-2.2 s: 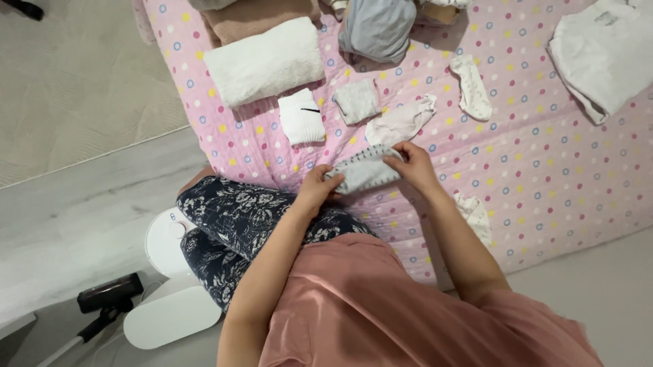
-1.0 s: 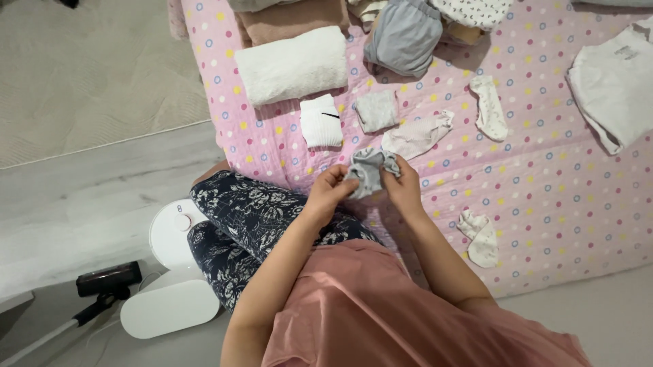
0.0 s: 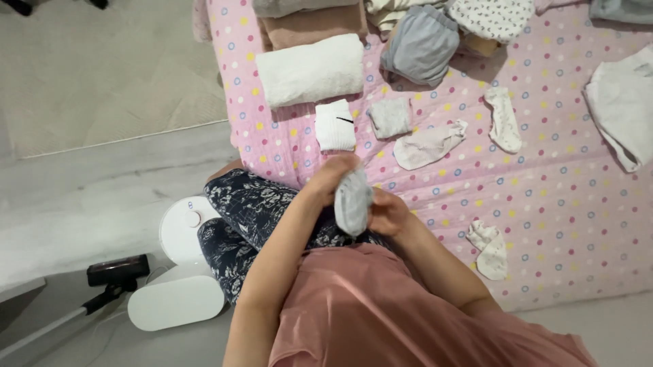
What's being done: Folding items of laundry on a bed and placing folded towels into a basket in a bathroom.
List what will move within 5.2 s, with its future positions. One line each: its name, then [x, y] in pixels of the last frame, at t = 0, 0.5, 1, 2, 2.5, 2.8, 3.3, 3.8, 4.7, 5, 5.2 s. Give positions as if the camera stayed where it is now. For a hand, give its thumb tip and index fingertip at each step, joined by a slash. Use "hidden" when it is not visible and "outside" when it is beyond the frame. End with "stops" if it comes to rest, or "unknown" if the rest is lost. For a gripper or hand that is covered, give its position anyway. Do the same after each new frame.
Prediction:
grey baby socks: [352, 202] [341, 183] [328, 174] [432, 101] stops
white dotted baby sock: [503, 119] [503, 119] [503, 119] [455, 164] [390, 169] [379, 171] [360, 170] [386, 172] [381, 169] stops
white dotted baby sock: [489, 250] [489, 250] [489, 250] [489, 250] [489, 250] [489, 250] [489, 250] [489, 250] [399, 175] [405, 190] [368, 200]
left hand: [355, 158]/[358, 161] [339, 174]/[338, 169] [322, 161]/[314, 158] [384, 190]/[376, 152] [364, 162]/[361, 165] [337, 157]/[335, 161] [344, 172]/[337, 173] [356, 179]/[345, 141] [360, 191]/[357, 183] [362, 217]/[363, 201] [363, 211]/[365, 202]
right hand: [372, 188]/[346, 187] [361, 196]/[334, 173] [348, 185]/[351, 149] [456, 169]/[449, 154] [402, 170]/[397, 164] [416, 165]/[410, 168] [378, 165]/[376, 154] [414, 163]/[418, 163] [437, 167]/[424, 160] [430, 174]/[426, 168] [367, 238]/[368, 212]

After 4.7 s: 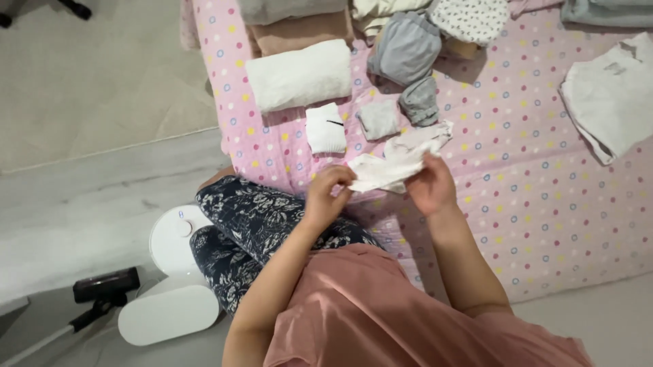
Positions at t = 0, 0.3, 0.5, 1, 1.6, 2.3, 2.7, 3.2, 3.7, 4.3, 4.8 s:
white dotted baby sock: [369, 163] [369, 163] [369, 163] [369, 163] [382, 173] [355, 171] [353, 171] [341, 199] [328, 174] [316, 159] [374, 173]
white dotted baby sock: [391, 171] [397, 186] [362, 196] [384, 180] [383, 171] [359, 173] [357, 172] [342, 200] [331, 174] [316, 160] [374, 173]
left hand: [353, 188]/[351, 181] [356, 214]/[357, 198] [357, 208]/[359, 199] [365, 176]/[364, 178] [362, 175]/[352, 166] [356, 178]/[355, 174] [348, 169]/[347, 170] [360, 167]/[362, 169] [327, 157]/[324, 156] [310, 154]/[307, 150] [296, 164]/[305, 185]
right hand: [427, 161]/[414, 155] [421, 169]/[416, 163] [363, 235]/[362, 209] [399, 188]/[395, 181] [395, 174]/[407, 172] [372, 171]/[367, 161] [366, 176]/[365, 167] [369, 192]/[334, 187] [362, 179]/[327, 162] [366, 154]/[363, 147] [397, 147]/[389, 154]

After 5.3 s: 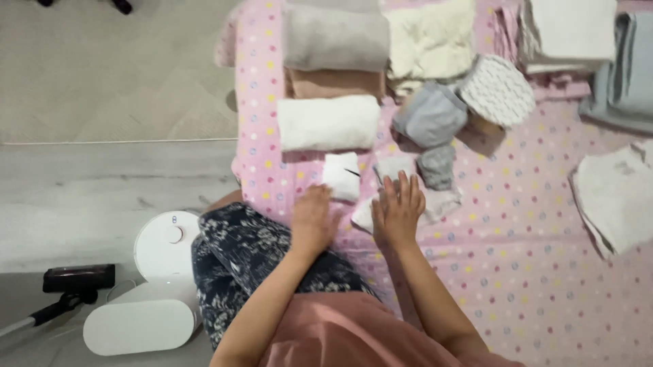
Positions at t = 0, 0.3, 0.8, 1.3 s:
left hand: [341, 213]/[328, 189] [364, 214]/[374, 181] [181, 122]/[203, 87] [167, 20]/outside
right hand: [376, 199]/[387, 179] [377, 196]/[398, 169] [360, 179]/[366, 180] [305, 138]/[313, 143]

